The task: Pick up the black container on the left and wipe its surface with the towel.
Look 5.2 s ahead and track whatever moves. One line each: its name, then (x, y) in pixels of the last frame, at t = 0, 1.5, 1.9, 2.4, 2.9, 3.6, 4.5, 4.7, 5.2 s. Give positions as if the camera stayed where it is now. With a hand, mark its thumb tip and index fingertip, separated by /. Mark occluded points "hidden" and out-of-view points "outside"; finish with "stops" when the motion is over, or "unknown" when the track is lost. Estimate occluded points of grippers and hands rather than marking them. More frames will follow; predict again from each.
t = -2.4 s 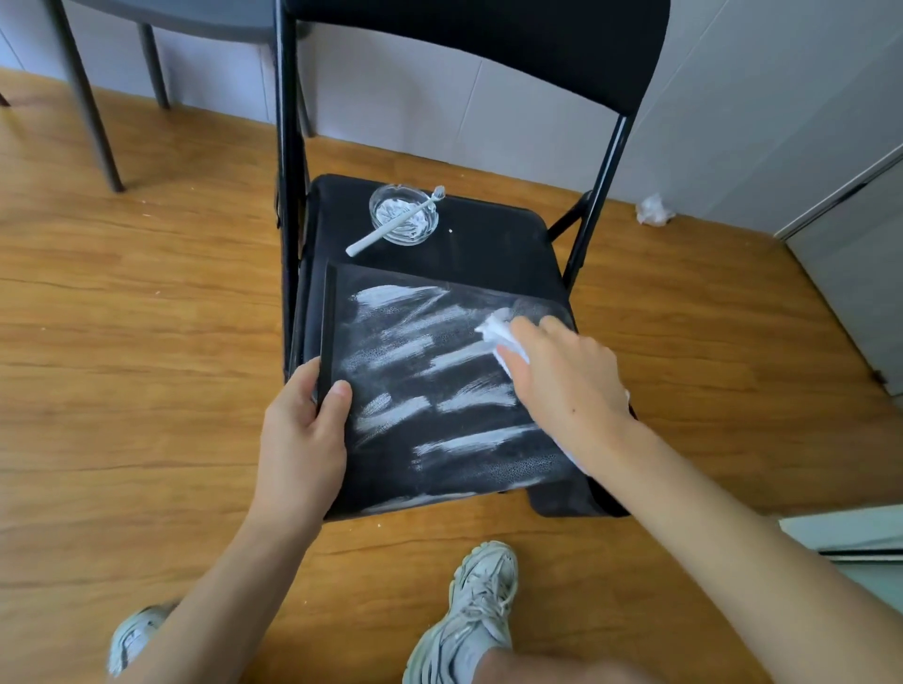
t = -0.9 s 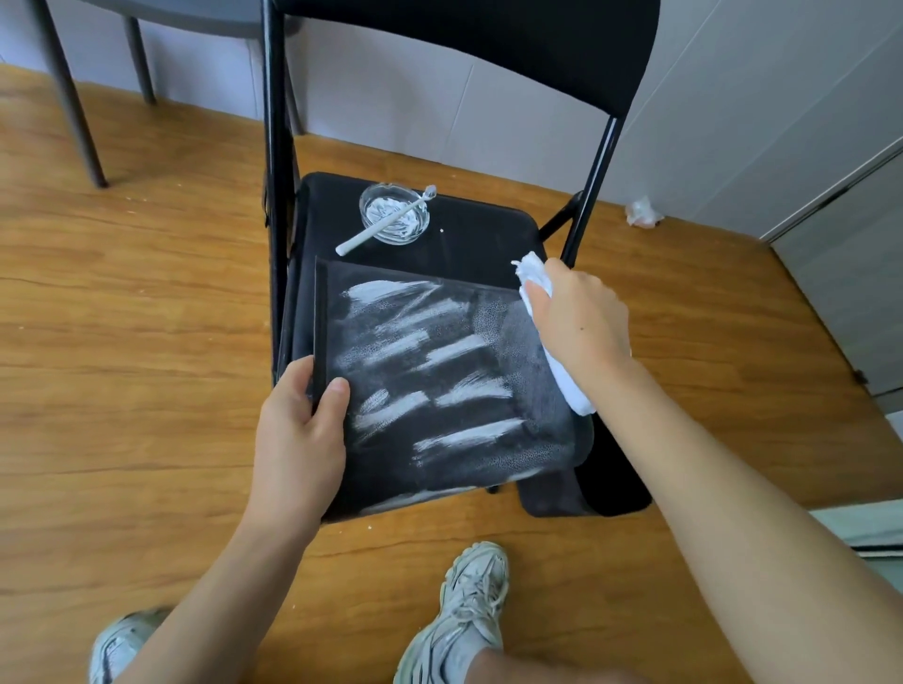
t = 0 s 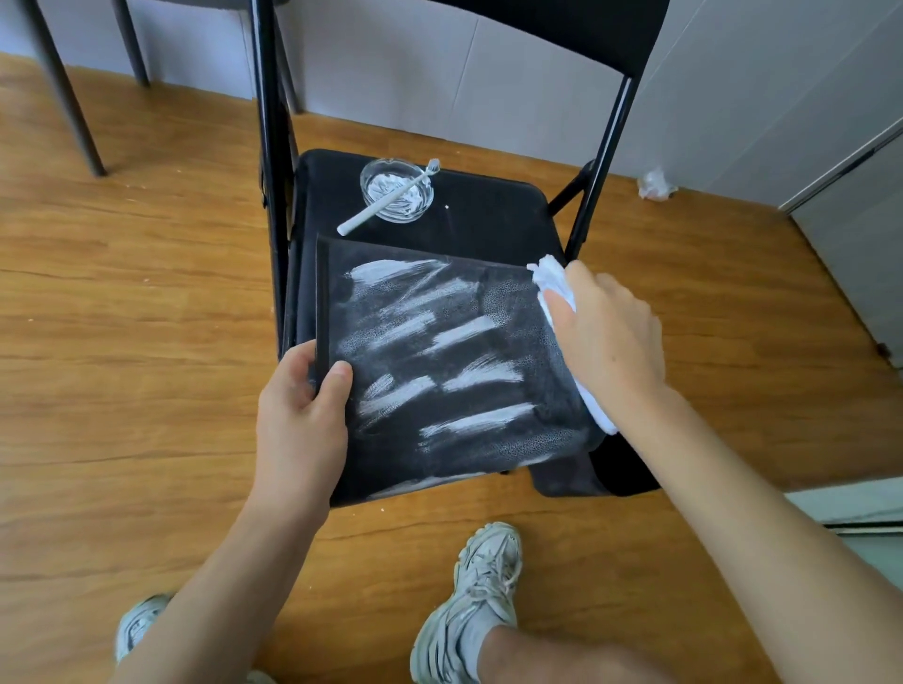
white towel: (567, 338) (536, 362) (572, 332) (549, 339) (529, 319) (537, 290) (495, 384) (529, 330) (486, 395)
left hand: (339, 358)/(351, 340) (350, 347)/(375, 341) (350, 348)/(375, 343) (353, 351)/(378, 349) (356, 347)/(373, 331) (352, 343)/(375, 344) (346, 351)/(367, 347) (344, 347)/(367, 333) (344, 343)/(344, 327)
right hand: (551, 286)/(573, 291) (519, 355)/(545, 310) (584, 280)/(586, 266) (534, 290)/(561, 245) (513, 258)/(540, 232) (510, 267)/(566, 222) (478, 329)/(486, 306) (519, 263)/(531, 263) (466, 332)/(470, 321)

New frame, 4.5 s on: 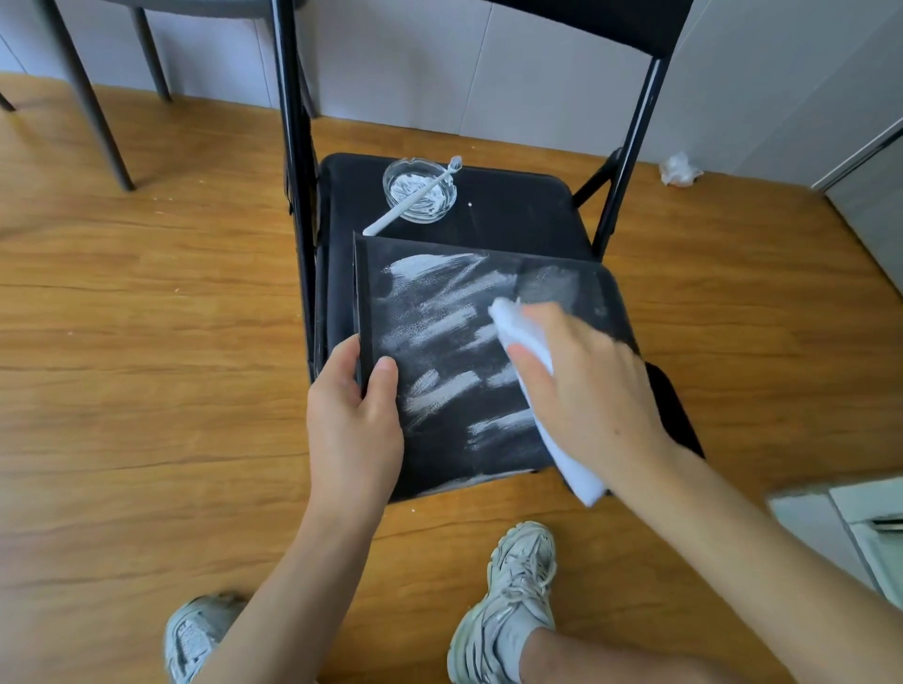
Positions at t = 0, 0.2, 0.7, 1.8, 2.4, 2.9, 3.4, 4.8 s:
black container: (494, 364) (496, 360) (494, 360) (501, 360) (496, 353) (499, 357) (503, 359) (494, 342)
white towel: (536, 388) (567, 330) (527, 399) (496, 404) (493, 353) (462, 392) (454, 326) (473, 303)
left hand: (384, 358)/(404, 353) (381, 354)/(403, 339) (382, 350)/(380, 334) (385, 349)/(388, 340) (380, 347)/(401, 362) (385, 345)/(408, 362) (388, 346)/(409, 370) (392, 341)/(394, 376)
right hand: (517, 332)/(523, 308) (556, 262)/(566, 261) (505, 335)/(508, 323) (470, 348)/(480, 342) (467, 283)/(479, 286) (437, 330)/(444, 322) (438, 259)/(445, 253) (466, 236)/(467, 245)

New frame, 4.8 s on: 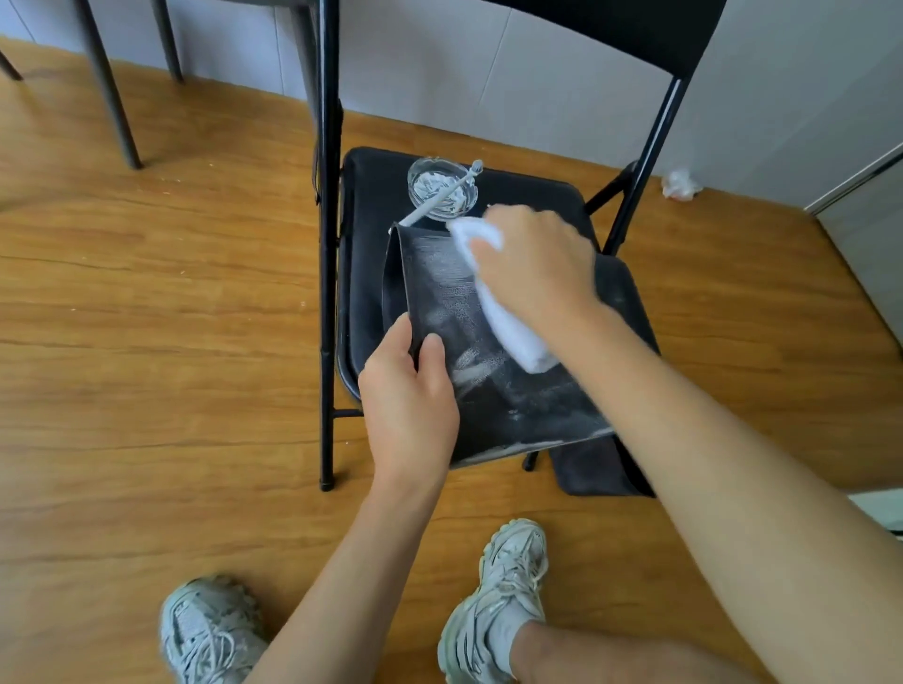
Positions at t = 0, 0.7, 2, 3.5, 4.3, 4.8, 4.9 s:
white towel: (497, 303) (471, 306) (536, 370) (620, 326) (573, 310) (616, 319) (631, 328)
left hand: (422, 335)/(427, 369) (429, 334)/(438, 368) (424, 336)/(432, 365) (426, 333)/(443, 351) (435, 327)/(459, 348) (433, 331)/(453, 351) (431, 333)/(435, 331)
right hand: (494, 239)/(495, 248) (478, 240)/(478, 246) (535, 299)/(536, 300) (627, 262)/(631, 261) (576, 247)/(578, 249) (629, 254)/(623, 260) (650, 266)/(646, 269)

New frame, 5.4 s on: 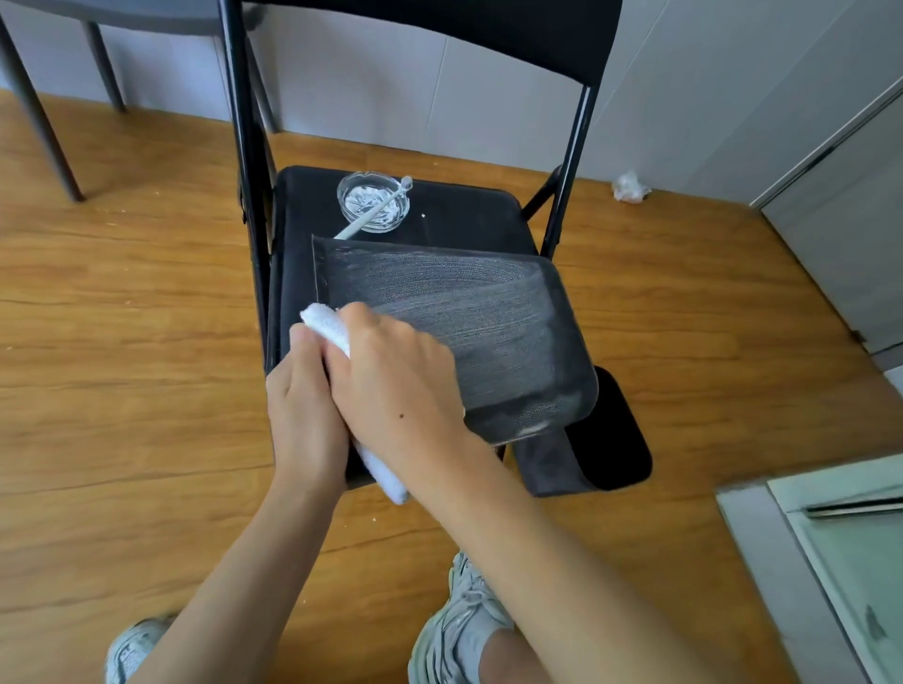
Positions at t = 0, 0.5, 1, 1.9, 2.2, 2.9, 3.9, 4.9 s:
white towel: (346, 395) (544, 372) (434, 432) (398, 431) (368, 307) (361, 372) (437, 301) (315, 304)
left hand: (307, 324)/(332, 382) (330, 347)/(357, 377) (339, 351)/(365, 360) (326, 365)/(395, 407) (331, 347)/(379, 397) (300, 351)/(369, 384) (342, 362)/(333, 413) (352, 357)/(351, 414)
right hand: (329, 324)/(349, 327) (548, 305)/(551, 305) (408, 370)/(400, 368) (365, 381)/(361, 391) (350, 237)/(351, 240) (350, 349)/(334, 352) (442, 241)/(447, 232) (293, 223)/(296, 225)

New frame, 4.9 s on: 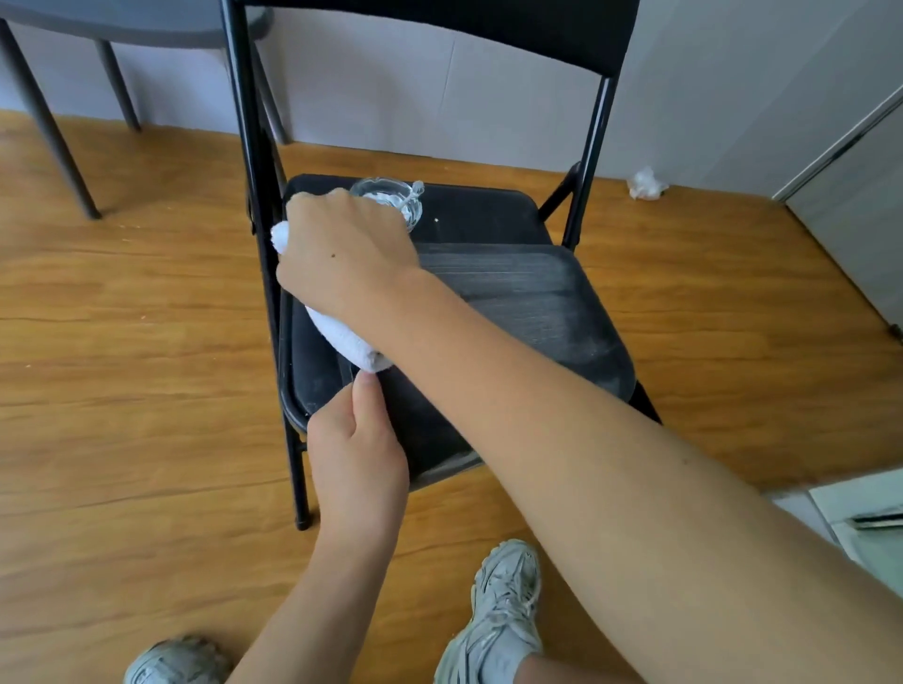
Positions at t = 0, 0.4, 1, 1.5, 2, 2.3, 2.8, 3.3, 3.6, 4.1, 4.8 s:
black container: (483, 353) (473, 347) (477, 354) (482, 351) (483, 354) (485, 353) (480, 356) (488, 387) (472, 384) (492, 385) (500, 405)
white towel: (325, 317) (585, 280) (384, 289) (646, 305) (449, 324) (445, 408) (634, 364) (653, 352) (617, 373) (639, 399) (662, 440)
left hand: (365, 374)/(365, 437) (359, 365)/(359, 426) (364, 375)/(367, 436) (366, 369)/(363, 428) (344, 391)/(396, 383) (399, 431)/(406, 476) (370, 352)/(396, 417) (365, 348)/(439, 362) (380, 362)/(422, 413) (403, 413)/(402, 485) (427, 481)/(445, 532)
right hand: (299, 232)/(302, 234) (585, 225)/(582, 242) (370, 202)/(379, 233) (660, 252)/(659, 255) (453, 234)/(445, 243) (444, 310)/(430, 300) (664, 304)/(649, 287) (683, 287)/(693, 255) (625, 288)/(606, 279) (640, 324)/(628, 350) (672, 369)/(655, 380)

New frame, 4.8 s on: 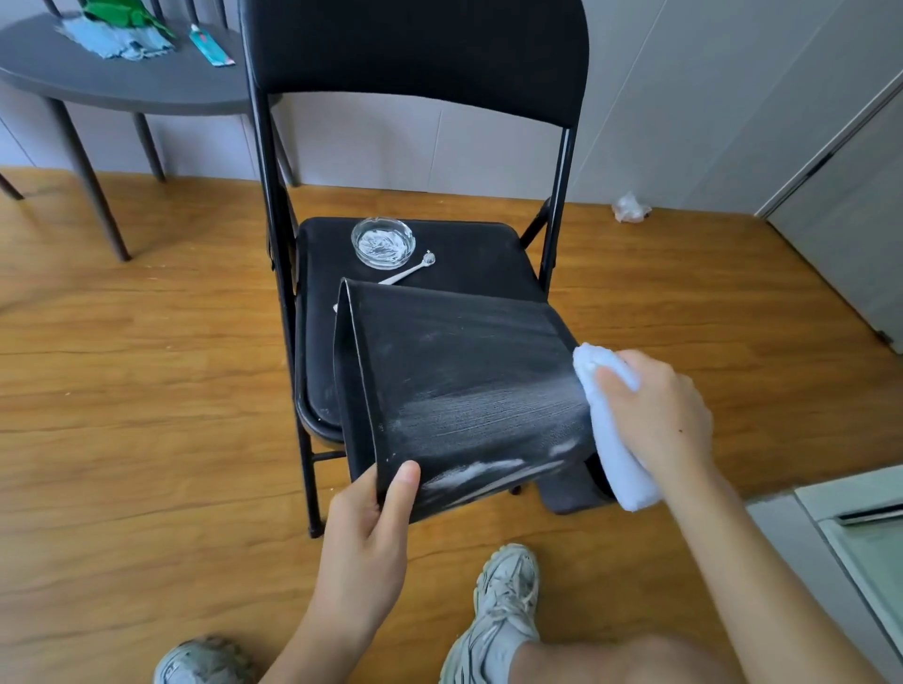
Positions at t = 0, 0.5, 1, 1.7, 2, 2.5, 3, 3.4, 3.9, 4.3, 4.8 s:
black container: (468, 395) (462, 401) (457, 400) (461, 396) (466, 393) (475, 398) (458, 391) (453, 382) (449, 371) (453, 370) (458, 369)
white towel: (610, 426) (459, 484) (579, 450) (501, 460) (594, 422) (605, 398) (580, 373) (465, 398) (586, 377) (644, 319) (654, 238)
left hand: (413, 452)/(428, 494) (382, 473)/(409, 512) (388, 465)/(412, 503) (397, 453)/(398, 514) (405, 425)/(412, 487) (387, 366)/(434, 357) (370, 365)/(438, 401) (348, 342)/(389, 408) (351, 322)/(403, 368) (347, 322)/(410, 358) (350, 325)/(413, 360)
right hand: (613, 366)/(604, 377) (447, 413)/(438, 415) (587, 393)/(589, 380) (495, 403)/(492, 375) (614, 369)/(608, 340) (629, 352)/(639, 328) (565, 333)/(609, 304) (466, 344)/(473, 326) (603, 324)/(608, 309) (658, 284)/(659, 265) (609, 246)/(686, 223)

